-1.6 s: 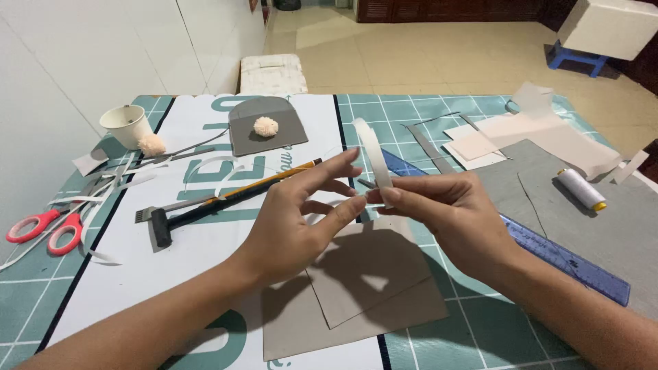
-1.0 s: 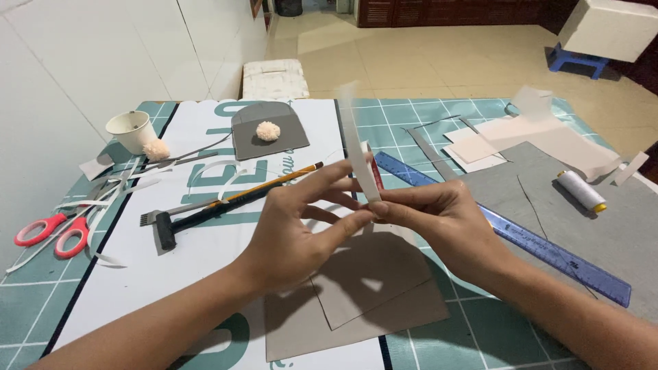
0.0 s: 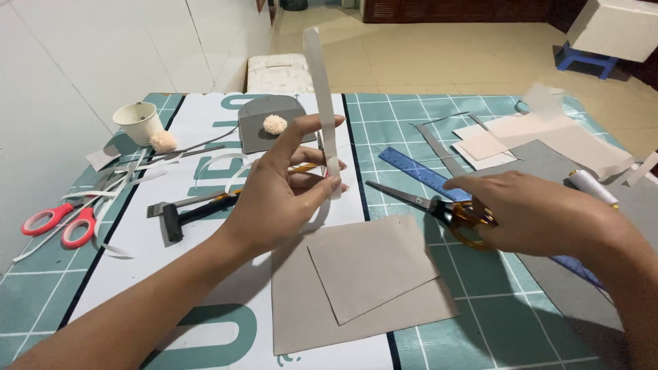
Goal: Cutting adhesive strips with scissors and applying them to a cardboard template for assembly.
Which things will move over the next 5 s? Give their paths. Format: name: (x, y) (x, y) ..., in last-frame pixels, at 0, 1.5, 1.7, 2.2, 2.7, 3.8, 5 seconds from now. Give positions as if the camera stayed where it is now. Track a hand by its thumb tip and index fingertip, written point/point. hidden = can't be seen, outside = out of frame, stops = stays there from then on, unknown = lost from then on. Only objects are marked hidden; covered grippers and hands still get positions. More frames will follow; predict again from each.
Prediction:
roll of double-sided tape: (327, 166) (312, 183) (314, 186) (341, 187) (371, 227) (461, 167) (463, 169)
orange-handled scissors: (437, 209) (418, 189) (418, 190) (444, 136) (408, 168) (457, 128) (424, 157)
white adhesive strip: (323, 95) (351, 107) (354, 109) (299, 73) (334, 115) (333, 147) (347, 150)
left hand: (338, 178)/(339, 124) (332, 196)/(357, 146) (330, 199)/(359, 152) (352, 201)/(329, 89) (363, 204)/(355, 121) (340, 173)/(347, 186) (359, 185)/(360, 181)
right hand: (477, 234)/(448, 188) (444, 207)/(410, 175) (446, 209)/(417, 179) (437, 171)/(441, 134) (410, 218)/(397, 178) (454, 161)/(448, 126) (412, 183)/(403, 160)

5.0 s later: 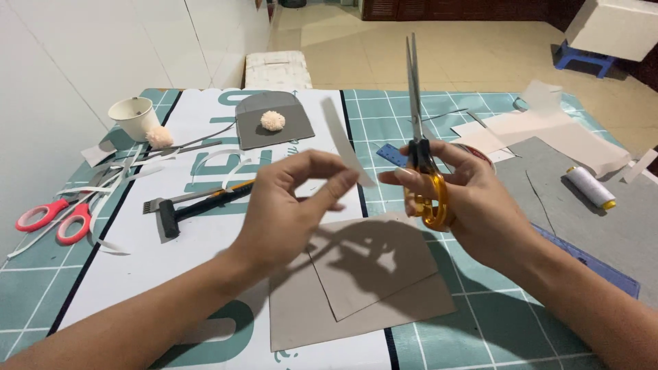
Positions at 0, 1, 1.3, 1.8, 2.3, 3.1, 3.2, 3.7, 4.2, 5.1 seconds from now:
orange-handled scissors: (421, 152) (385, 205) (383, 206) (378, 206) (378, 204) (379, 202) (379, 202) (381, 204) (382, 209) (379, 213)
white adhesive strip: (343, 144) (303, 123) (311, 129) (311, 131) (309, 129) (302, 125) (299, 125) (297, 120) (300, 121) (308, 129)
left hand: (356, 180)/(357, 176) (312, 147)/(303, 131) (318, 153)/(306, 134) (318, 156)/(308, 139) (314, 156)/(305, 137) (312, 144)/(303, 127) (303, 136)/(301, 130) (297, 129)/(297, 128) (303, 134)/(301, 132) (307, 134)/(305, 137)
right hand: (408, 178)/(400, 155) (371, 235)/(370, 202) (374, 232)/(365, 201) (368, 238)/(363, 200) (369, 237)/(365, 201) (368, 238)/(368, 208) (370, 237)/(371, 199) (375, 232)/(376, 202) (370, 238)/(370, 218) (373, 243)/(368, 230)

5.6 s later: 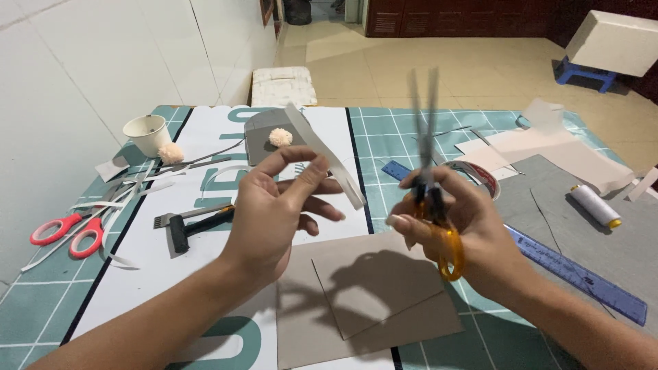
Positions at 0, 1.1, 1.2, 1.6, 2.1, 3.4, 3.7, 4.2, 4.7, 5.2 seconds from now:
orange-handled scissors: (430, 185) (396, 231) (397, 231) (391, 229) (387, 227) (388, 223) (389, 225) stops
white adhesive strip: (323, 154) (303, 137) (302, 137) (306, 140) (328, 160) (339, 169) (337, 169) (340, 173) (343, 173) (352, 181)
left hand: (325, 160)/(322, 162) (304, 143)/(302, 149) (302, 141)/(297, 147) (308, 145)/(306, 155) (332, 169)/(330, 177) (343, 177)/(338, 187) (343, 179)/(334, 186) (341, 174)/(330, 186) (339, 172)/(328, 186) (356, 189)/(345, 194)
right hand: (396, 227)/(400, 195) (384, 260)/(376, 251) (384, 260)/(378, 252) (377, 260)/(372, 252) (369, 261)/(370, 243) (369, 251)/(385, 242) (370, 252)/(397, 246) (374, 256)/(370, 254) (374, 258)/(374, 251) (369, 260)/(376, 250)

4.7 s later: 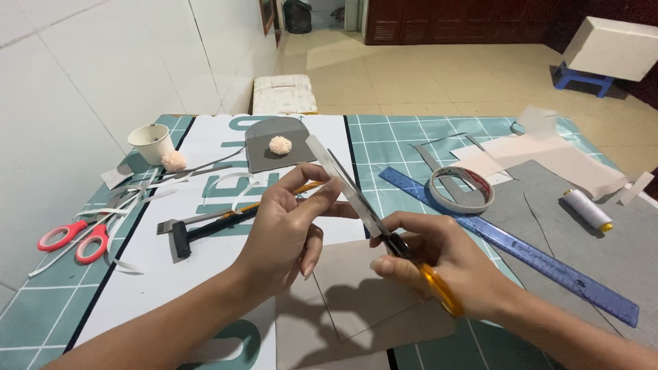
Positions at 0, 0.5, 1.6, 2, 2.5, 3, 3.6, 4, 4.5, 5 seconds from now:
orange-handled scissors: (389, 238) (389, 234) (388, 230) (385, 232) (384, 231) (418, 195) (397, 228) (397, 223) (400, 202) (400, 202)
white adhesive strip: (340, 181) (349, 189) (355, 197) (353, 196) (354, 196) (320, 138) (326, 129) (311, 123) (297, 111) (316, 134)
narrow white adhesive strip: hidden hidden hidden hidden hidden hidden (342, 205) (339, 194) (358, 184) (369, 219)
left hand: (336, 180)/(326, 194) (353, 197)/(343, 201) (361, 208)/(355, 219) (362, 209)/(354, 221) (363, 208)/(354, 218) (325, 178)/(329, 161) (331, 209)/(334, 148) (318, 194)/(303, 150) (321, 189)/(308, 127) (327, 222)/(322, 159)
right hand: (371, 263)/(372, 256) (366, 265)/(373, 255) (360, 260)/(379, 263) (360, 259)/(380, 264) (362, 261)/(384, 262) (397, 220)/(432, 214) (397, 250)/(411, 227) (414, 244)/(407, 216) (452, 224)/(434, 190) (414, 218)/(411, 227)

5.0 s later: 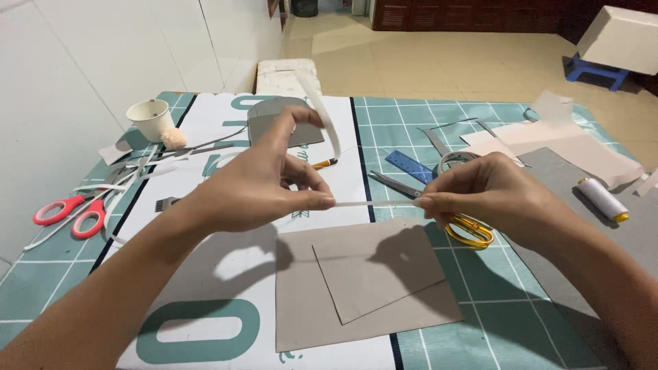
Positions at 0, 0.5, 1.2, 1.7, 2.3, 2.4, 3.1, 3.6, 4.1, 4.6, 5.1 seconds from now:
white adhesive strip: (322, 111) (329, 151) (319, 145) (351, 146) (280, 59) (288, 56) (256, 65) (320, 93) (313, 158) (260, 152) (292, 190)
narrow white adhesive strip: (375, 203) (369, 232) (365, 215) (367, 216) (393, 147) (394, 150) (441, 88) (362, 244) (358, 239) (342, 238) (349, 267)
small grey-beige template card: (376, 270) (376, 270) (376, 270) (388, 272) (392, 238) (389, 243) (335, 183) (353, 281) stops
left hand: (331, 204)/(327, 139) (332, 230)/(330, 175) (323, 231)/(319, 173) (343, 271)/(349, 182) (367, 217)/(299, 63) (369, 213)/(308, 65) (315, 145)/(269, 72) (347, 193)/(334, 108) (318, 250)/(322, 181) (302, 260)/(277, 181) (310, 284)/(295, 222)
right hand: (422, 203)/(418, 214) (399, 227)/(416, 242) (395, 200)/(400, 217) (407, 256)/(409, 220) (410, 210)/(426, 171) (408, 214)/(425, 175) (440, 177)/(477, 136) (410, 221)/(398, 252) (405, 233)/(393, 249) (387, 219)/(381, 220) (387, 242)/(385, 242)

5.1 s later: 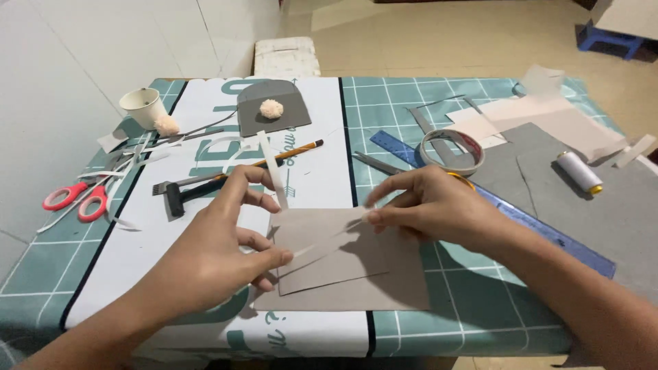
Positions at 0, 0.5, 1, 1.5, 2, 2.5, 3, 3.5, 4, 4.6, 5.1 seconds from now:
white adhesive strip: (272, 170) (289, 185) (294, 183) (303, 179) (303, 178) (306, 173) (311, 178) (310, 179) stops
narrow white adhesive strip: (329, 238) (337, 269) (336, 279) stops
left hand: (291, 253)/(278, 199) (293, 271)/(288, 201) (288, 289)/(297, 210) (288, 289)/(302, 209) (291, 290)/(300, 206) (286, 292)/(303, 203) (284, 296)/(307, 204) (287, 294)/(306, 203) (281, 298)/(307, 205) stops
right hand: (366, 216)/(366, 216) (379, 261)/(399, 271) (374, 269)/(402, 277) (374, 268)/(395, 277) (374, 269)/(395, 275) (375, 270)/(402, 277) (373, 271)/(397, 277) (372, 269)/(399, 274) (372, 270)/(401, 273) (378, 270)/(406, 271) (348, 257)/(350, 256)

